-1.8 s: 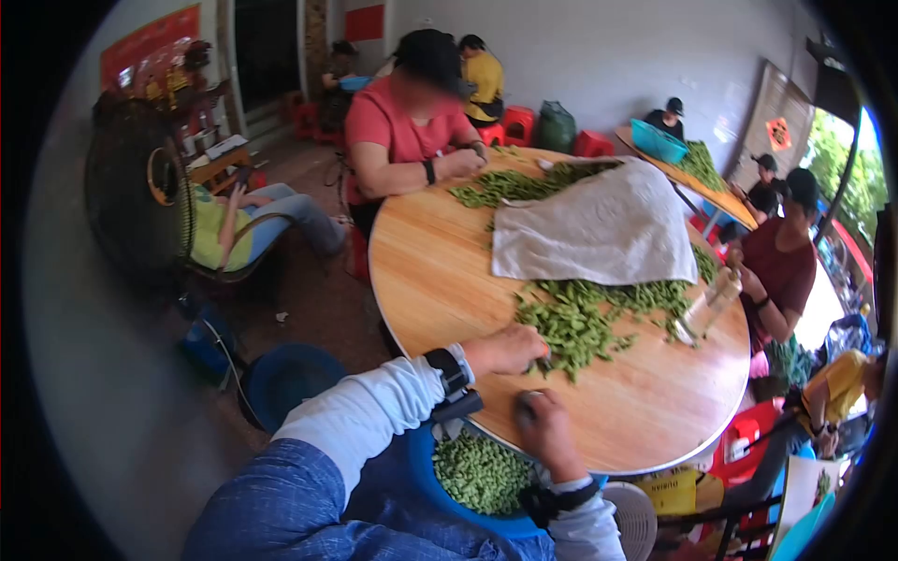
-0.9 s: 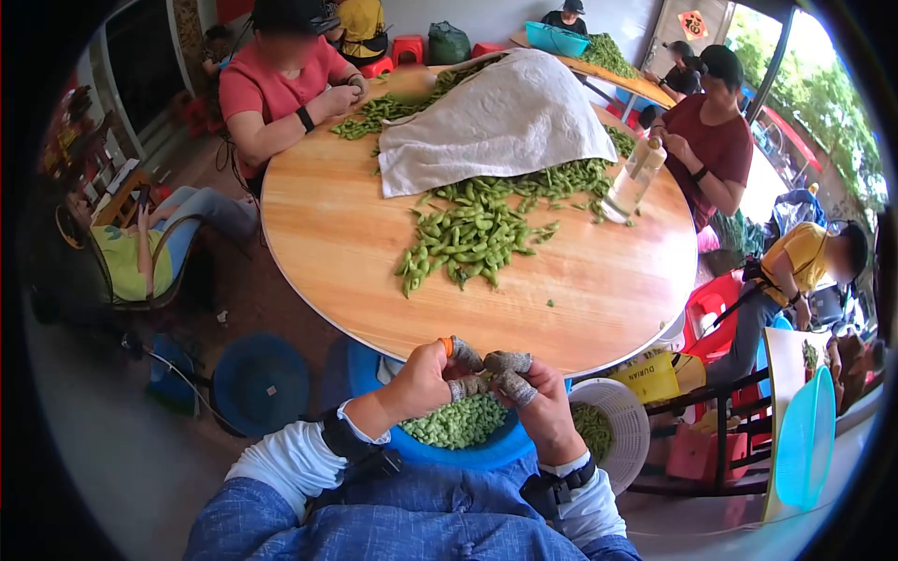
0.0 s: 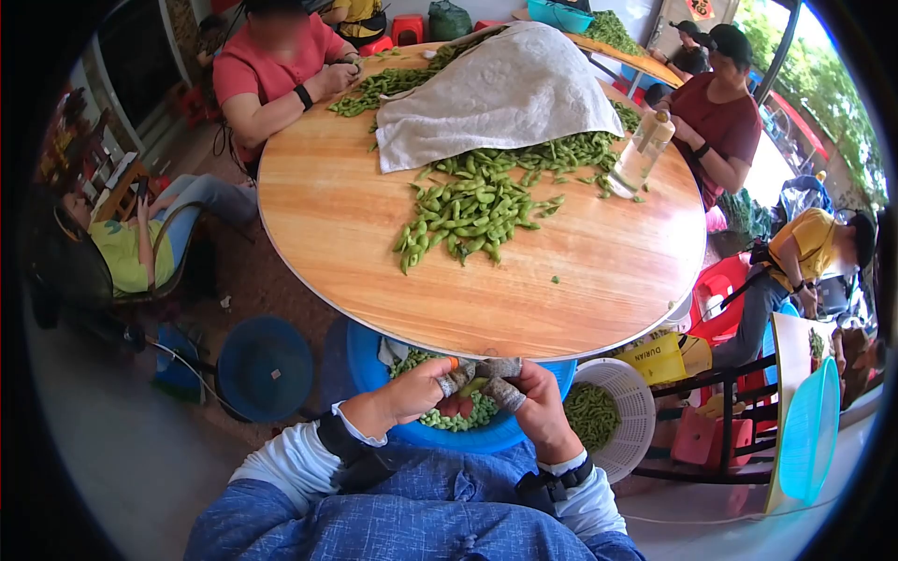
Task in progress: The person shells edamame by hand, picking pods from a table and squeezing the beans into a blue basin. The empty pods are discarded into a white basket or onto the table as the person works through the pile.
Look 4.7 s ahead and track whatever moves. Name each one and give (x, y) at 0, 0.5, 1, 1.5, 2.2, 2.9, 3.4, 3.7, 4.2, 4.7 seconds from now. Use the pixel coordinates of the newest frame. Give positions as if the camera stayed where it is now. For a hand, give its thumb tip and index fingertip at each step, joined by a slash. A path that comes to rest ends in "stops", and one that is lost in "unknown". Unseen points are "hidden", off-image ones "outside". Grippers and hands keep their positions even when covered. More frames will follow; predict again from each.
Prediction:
green edamame pod: (474, 381) (479, 381) (479, 386) (475, 377) (469, 385) (611, 321) stops
green edamame pod: hidden hidden hidden hidden hidden hidden (390, 238) (427, 284) (474, 364) (473, 370)
left hand: (469, 385)/(479, 383) (481, 399)/(476, 384) (450, 404)/(451, 391) (460, 376)/(470, 387) (460, 389)/(465, 386) (399, 268)/(397, 259) (385, 234)/(375, 230) (429, 296)/(423, 284) (434, 388)/(447, 358) (436, 395)/(446, 376)
right hand: (491, 388)/(483, 372) (496, 393)/(485, 384) (493, 391)/(484, 388) (488, 389)/(479, 373) (473, 392)/(470, 390) (604, 329)/(614, 310) (514, 362)/(514, 345) (480, 357)/(471, 344) (491, 363)/(478, 367) (484, 375)/(476, 376)

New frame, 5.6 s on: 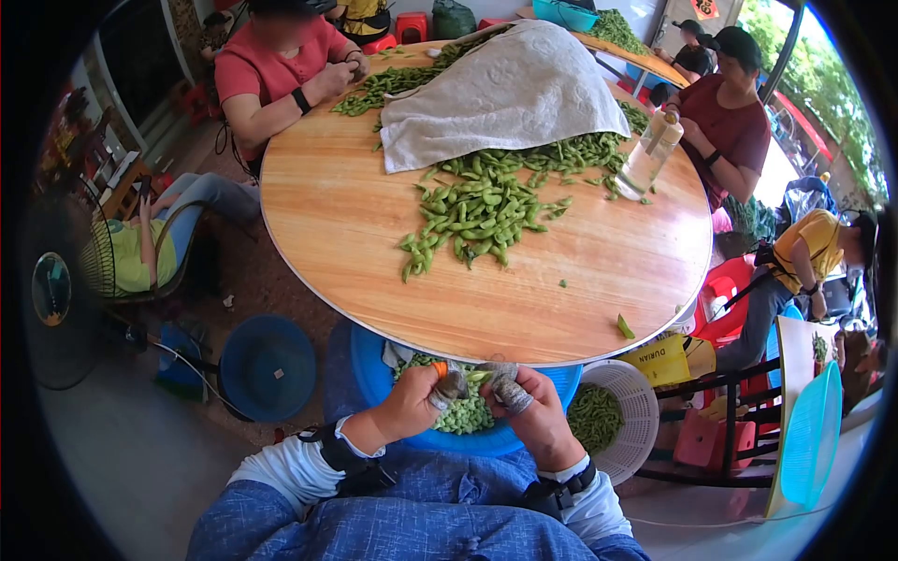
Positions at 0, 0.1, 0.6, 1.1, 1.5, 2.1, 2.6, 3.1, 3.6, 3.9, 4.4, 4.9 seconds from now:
green edamame pod: (476, 377) (475, 376) (471, 366) (501, 370) (510, 369) (498, 372) (489, 378) (484, 377) (465, 388) (468, 378) (462, 385) (450, 383)
left hand: (463, 385)/(463, 379) (461, 384)/(463, 384) (456, 367)/(465, 391) (487, 369)/(499, 385) (494, 377)/(508, 377) (488, 386)/(475, 380) (468, 397)/(468, 385) (473, 384)/(479, 371) (459, 391)/(468, 388) (459, 392)/(464, 375) (456, 382)/(468, 378) (451, 386)/(459, 378)
right hand: (499, 383)/(486, 377) (499, 380)/(485, 370) (633, 347)/(634, 331) (516, 385)/(502, 368) (516, 391)/(504, 370) (505, 381)/(496, 372) (493, 391)/(487, 377) (488, 391)/(483, 377) (469, 401)/(470, 397) (472, 395)/(471, 390) (475, 406)/(480, 400) (474, 404)/(474, 397)

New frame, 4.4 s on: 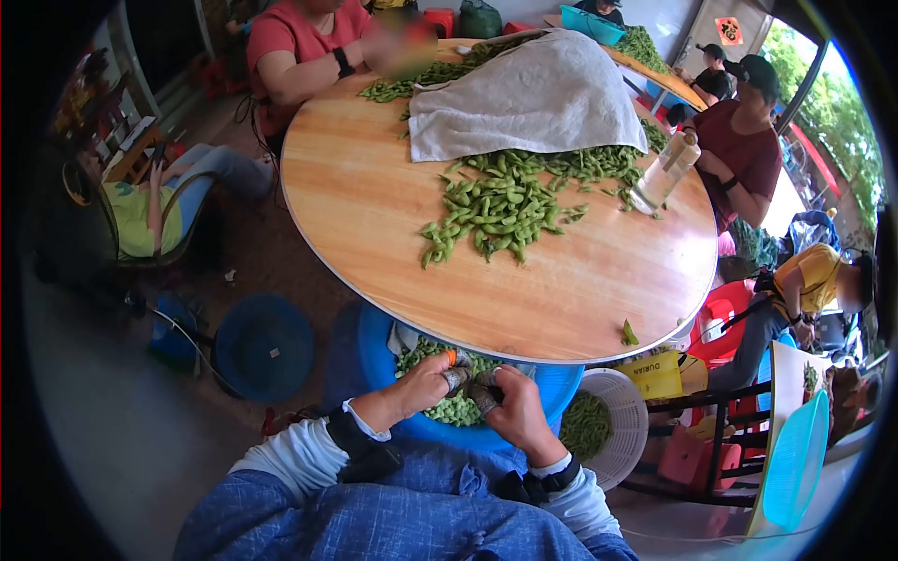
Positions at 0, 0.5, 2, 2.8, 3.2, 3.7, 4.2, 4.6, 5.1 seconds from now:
green edamame pod: hidden hidden (461, 241) (487, 377) (511, 362) (538, 333) (488, 330) (475, 333) (469, 357)
left hand: (468, 371)/(479, 368) (461, 375)/(468, 368) (451, 243)/(456, 248) (472, 374)/(476, 381) (496, 363)/(501, 368) (528, 356)/(529, 336) (465, 316)/(481, 334) (470, 343)/(473, 345) (461, 358)/(474, 365)
right hand: (485, 396)/(491, 390) (483, 394)/(484, 387) (524, 361)/(522, 342) (500, 389)/(490, 375) (519, 373)/(511, 358) (549, 343)/(539, 333) (500, 341)/(491, 332) (477, 347)/(472, 336) (482, 373)/(481, 361)

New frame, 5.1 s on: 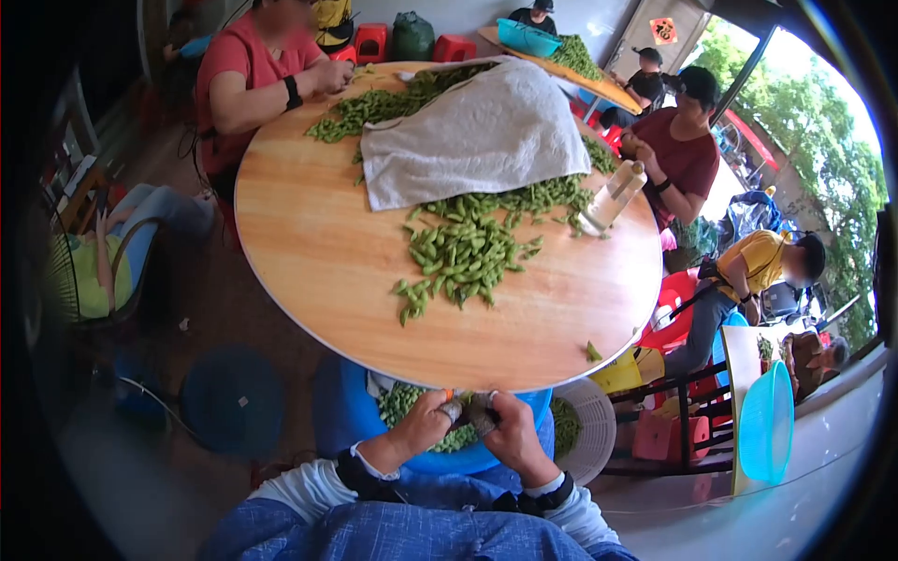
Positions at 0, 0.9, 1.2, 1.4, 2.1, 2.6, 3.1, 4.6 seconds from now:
green edamame pod: (464, 403) (471, 425) (473, 425) (472, 426) (458, 423) hidden hidden hidden
green edamame pod: hidden hidden hidden hidden hidden hidden (426, 261) (510, 392)
left hand: (459, 405)/(470, 409) (466, 429)/(467, 425) (469, 425)/(469, 428) (465, 421)/(467, 424) (452, 430)/(459, 418) (430, 312)/(425, 305) (426, 271)/(424, 263) (487, 407)/(500, 387)
right hand: (479, 414)/(476, 404) (484, 437)/(484, 431) (481, 436)/(479, 428) (480, 433)/(474, 422) (471, 432)/(470, 424) (603, 432)/(601, 426) (546, 403)/(543, 388) (531, 394)/(517, 389)

